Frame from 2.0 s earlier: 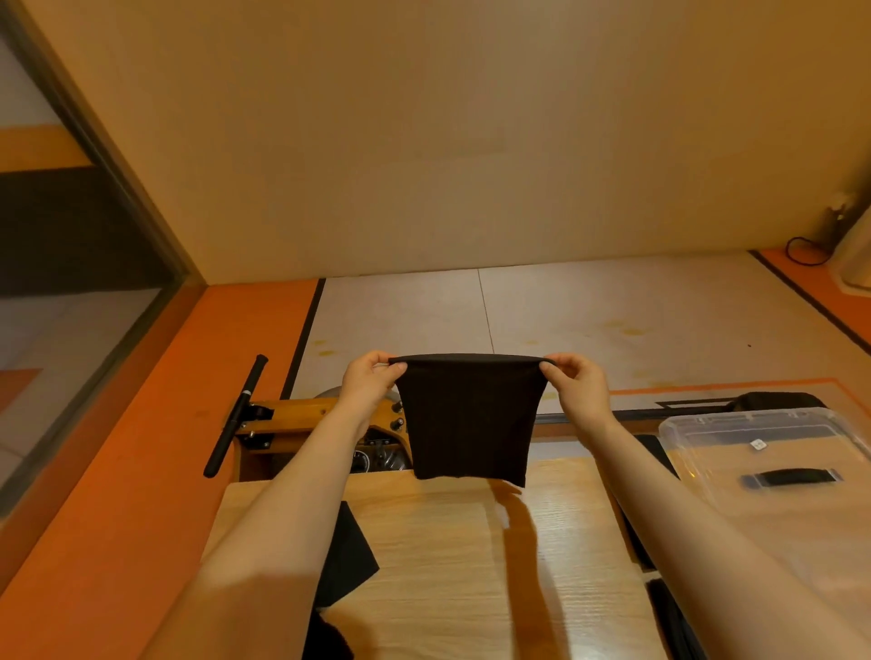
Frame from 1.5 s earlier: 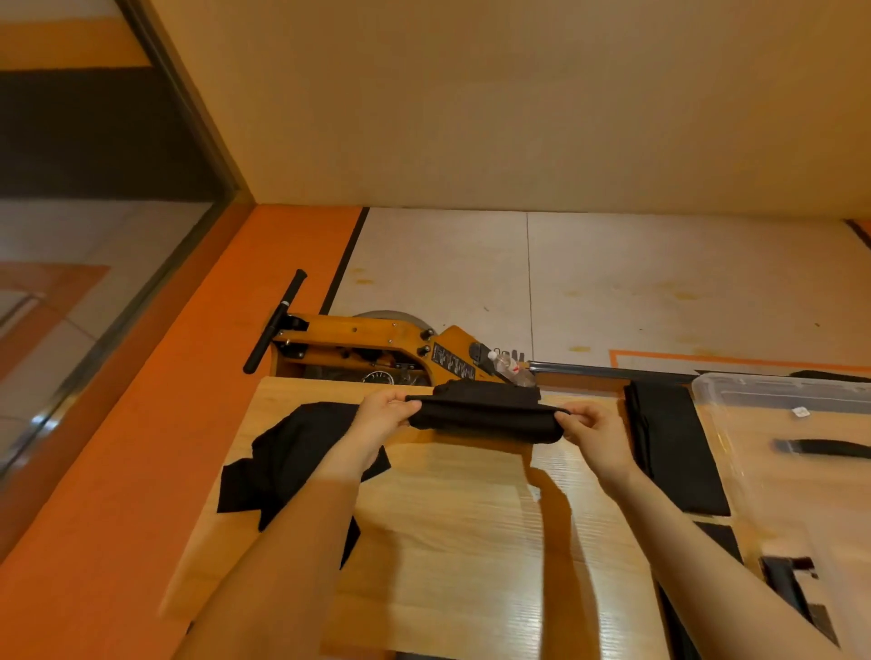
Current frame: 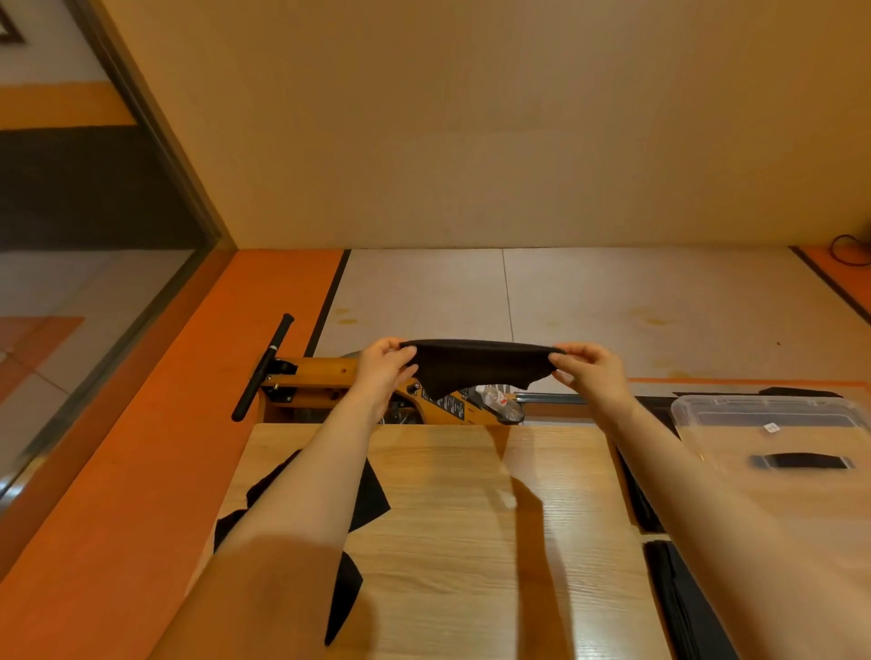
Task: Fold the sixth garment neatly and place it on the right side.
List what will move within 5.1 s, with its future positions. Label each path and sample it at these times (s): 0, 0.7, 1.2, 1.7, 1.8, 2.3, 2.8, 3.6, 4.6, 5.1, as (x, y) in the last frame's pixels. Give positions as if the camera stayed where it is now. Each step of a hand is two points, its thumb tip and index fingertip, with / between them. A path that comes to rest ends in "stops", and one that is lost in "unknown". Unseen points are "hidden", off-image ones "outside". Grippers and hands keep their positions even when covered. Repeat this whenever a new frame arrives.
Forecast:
black folded garment: (480, 365) (481, 508) (482, 547) (484, 546) (484, 544) (480, 557) (482, 559) (483, 562) (483, 555) (483, 555)
left hand: (412, 352)/(415, 347) (418, 562)/(420, 562) (419, 587)/(421, 615) (448, 573)/(443, 522) (457, 598)/(451, 526) outside/(436, 559) (457, 536)/(451, 485) (461, 510)/(446, 465) (467, 584)/(459, 537) (428, 635)/(421, 582)
right hand: (552, 358)/(551, 350) (555, 584)/(551, 582) (552, 644)/(553, 637) (544, 587)/(554, 583) (534, 598)/(545, 571) outside/(539, 593) (548, 524)/(550, 516) (546, 476)/(552, 474) (489, 589)/(506, 546) (517, 633)/(538, 588)

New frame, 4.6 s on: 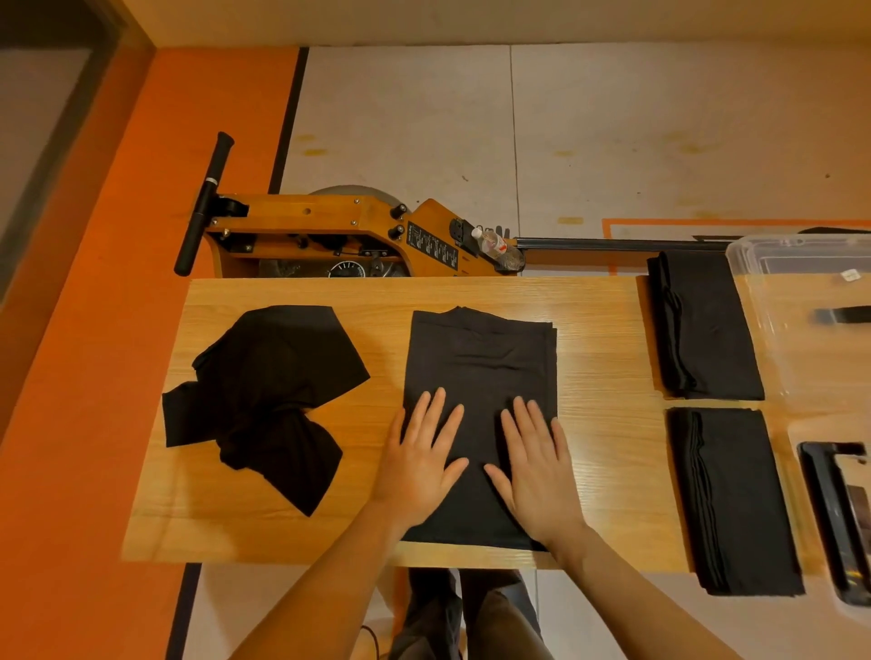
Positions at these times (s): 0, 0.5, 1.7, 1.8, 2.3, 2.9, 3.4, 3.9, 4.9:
black folded garment: (480, 425) (480, 425) (480, 431) (482, 432) (483, 432) (482, 399) stops
left hand: (462, 455)/(452, 407) (418, 502)/(410, 452) (399, 518)/(387, 520) (396, 522)/(390, 528) (388, 535)/(409, 510) (409, 412)/(411, 412) (419, 415)/(404, 427) (410, 393)/(406, 408) (412, 408)/(405, 421)
right hand: (487, 460)/(507, 415) (516, 501)/(541, 456) (556, 538)/(561, 533) (561, 543)/(563, 535) (561, 546)/(558, 538) (552, 434)/(551, 436) (542, 438)/(551, 440) (551, 414)/(555, 413) (552, 427)/(555, 428)

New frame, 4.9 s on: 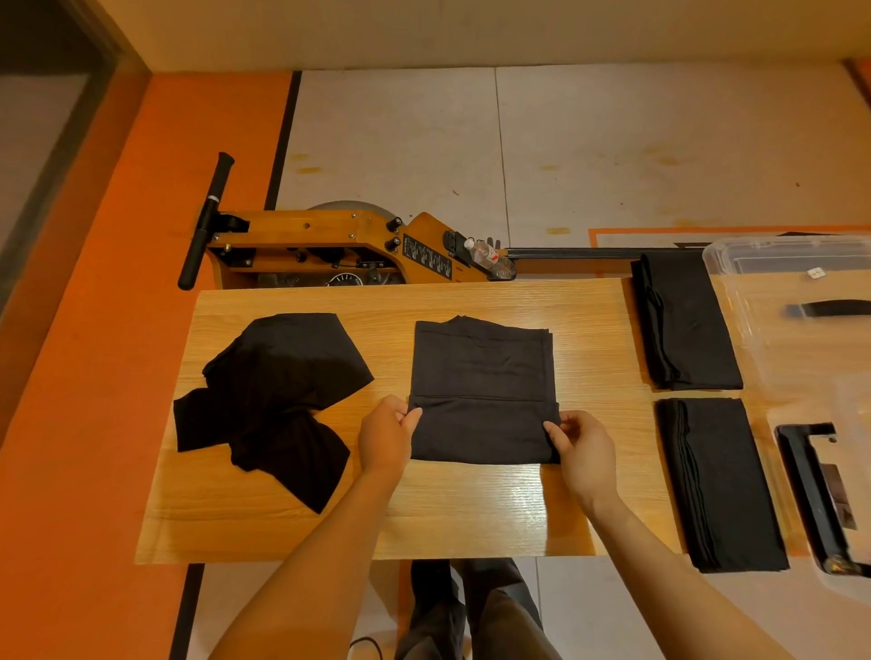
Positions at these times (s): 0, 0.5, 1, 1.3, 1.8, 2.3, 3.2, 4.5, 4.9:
black folded garment: (483, 392) (483, 391) (483, 391) (485, 393) (483, 395) (485, 394) (485, 430) stops
left hand: (415, 407)/(409, 419) (459, 438)/(448, 390) (438, 387)/(421, 356) (423, 336)/(405, 319) (419, 330)/(417, 330) (420, 332)/(414, 330) (409, 448)/(418, 440) (449, 435)/(442, 395) (436, 408)/(425, 383)
right hand: (548, 420)/(551, 422) (498, 436)/(525, 401) (528, 393)/(547, 372) (551, 348)/(566, 341) (545, 336)/(546, 336) (552, 340)/(559, 329) (561, 462)/(555, 455) (526, 418)/(530, 393) (541, 422)/(543, 407)

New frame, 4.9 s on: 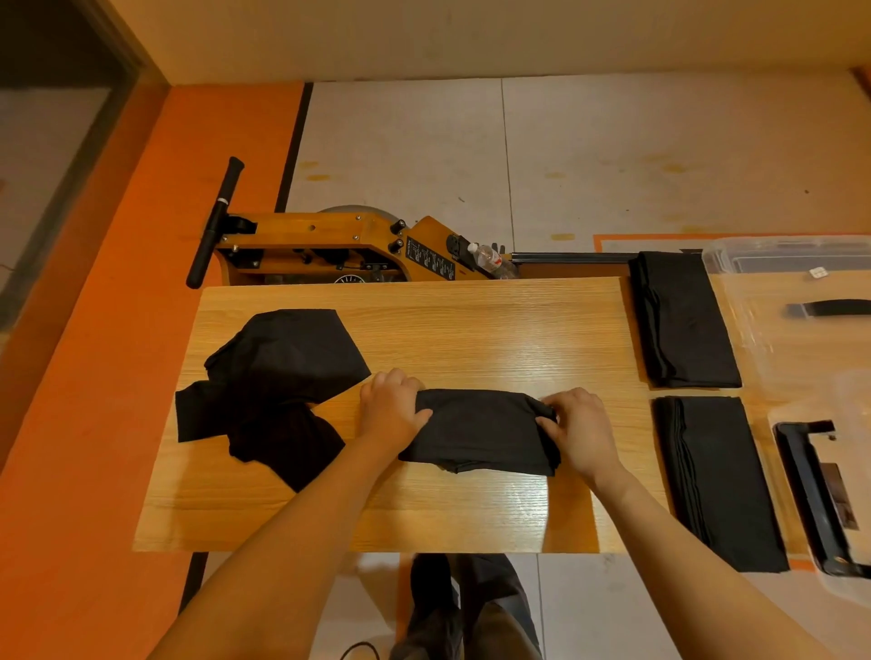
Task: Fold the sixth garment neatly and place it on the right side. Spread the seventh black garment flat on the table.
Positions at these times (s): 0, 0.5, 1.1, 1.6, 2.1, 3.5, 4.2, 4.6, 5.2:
black folded garment: (480, 430) (482, 436) (496, 421) (606, 409) (720, 436) (728, 491) (663, 435) stops
left hand: (432, 403)/(422, 379) (417, 420)/(405, 402) (441, 421)/(447, 395) (545, 371)/(570, 345) (687, 368)/(727, 362) (710, 399)/(736, 391) (723, 409)/(746, 378) (642, 324)/(651, 289) (327, 342)/(308, 312)
right hand: (537, 418)/(540, 404) (554, 428)/(559, 412) (555, 438)/(551, 409) (652, 451)/(663, 422) (747, 499)/(782, 479) (727, 558)/(771, 561) (760, 523)/(801, 520) (694, 378)/(731, 351) (419, 352)/(417, 309)

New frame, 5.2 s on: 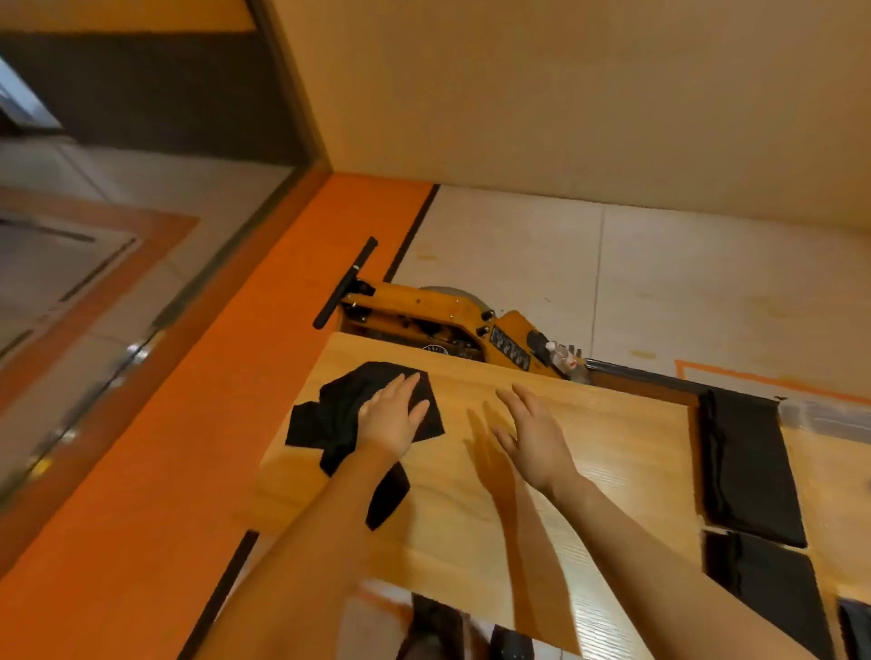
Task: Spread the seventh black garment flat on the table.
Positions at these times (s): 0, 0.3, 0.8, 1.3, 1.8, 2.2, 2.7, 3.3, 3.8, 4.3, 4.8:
black sleeveless shirt: (354, 425) (354, 425) (354, 425) (376, 430) (374, 433) (367, 432) (355, 427) (349, 426) (356, 416) (381, 414) (389, 402)
left hand: (424, 397)/(415, 370) (331, 450)/(318, 424) (333, 439)/(330, 416) (359, 434)/(358, 428) (354, 421)/(351, 424) (327, 407)/(328, 415) (367, 410)/(367, 403) (363, 421)/(375, 415) (354, 430)/(344, 439) (340, 396)/(343, 392) (334, 340)/(340, 345)
right hand: (494, 424)/(499, 389) (418, 455)/(419, 419) (402, 454)/(410, 425) (406, 450)/(416, 425) (389, 433)/(390, 425) (417, 433)/(414, 431) (395, 413)/(390, 413) (370, 426)/(366, 422) (413, 401)/(408, 405) (479, 389)/(471, 386) (507, 384)/(506, 373)

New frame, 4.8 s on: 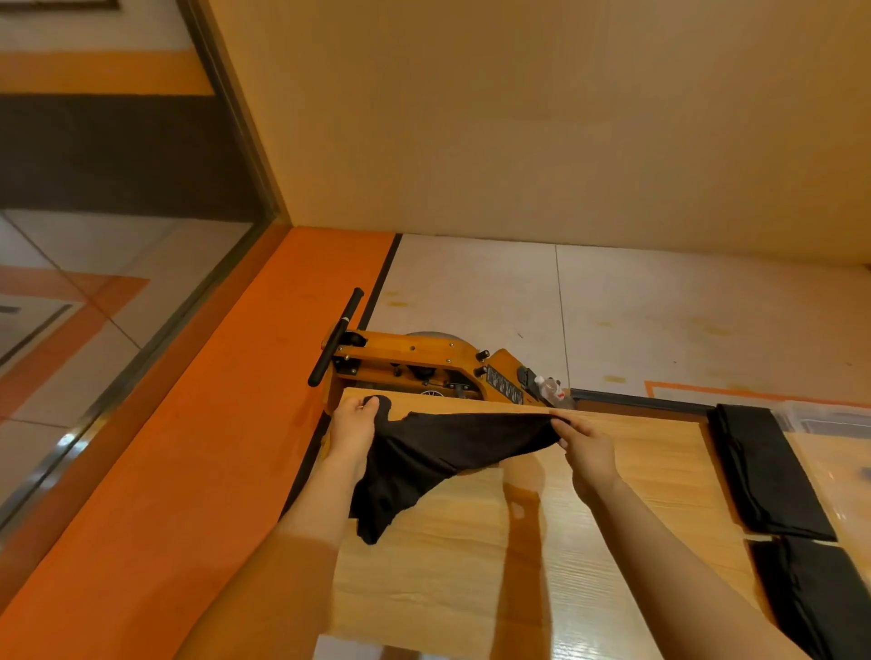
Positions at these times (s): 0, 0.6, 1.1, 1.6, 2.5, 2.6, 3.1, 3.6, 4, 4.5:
black sleeveless shirt: (429, 456) (500, 375) (573, 271) (591, 289) (570, 456) (575, 462) (580, 506) (581, 541) (587, 547) (573, 514)
left hand: (373, 398)/(377, 403) (415, 273)/(422, 277) (468, 141)/(469, 144) (463, 223)/(451, 225) (426, 435)/(424, 433) (426, 446)/(426, 445) (424, 527)/(426, 531) (420, 584)/(420, 585) (432, 573)/(429, 571) (445, 463)/(442, 467)
right hand: (555, 422)/(549, 411) (679, 320)/(675, 313) (775, 191)/(778, 181) (771, 269)/(769, 262) (730, 480)/(722, 478) (736, 485)/(729, 480) (733, 550)/(724, 560) (733, 619)/(731, 635) (734, 613)/(731, 628) (705, 509)/(697, 507)

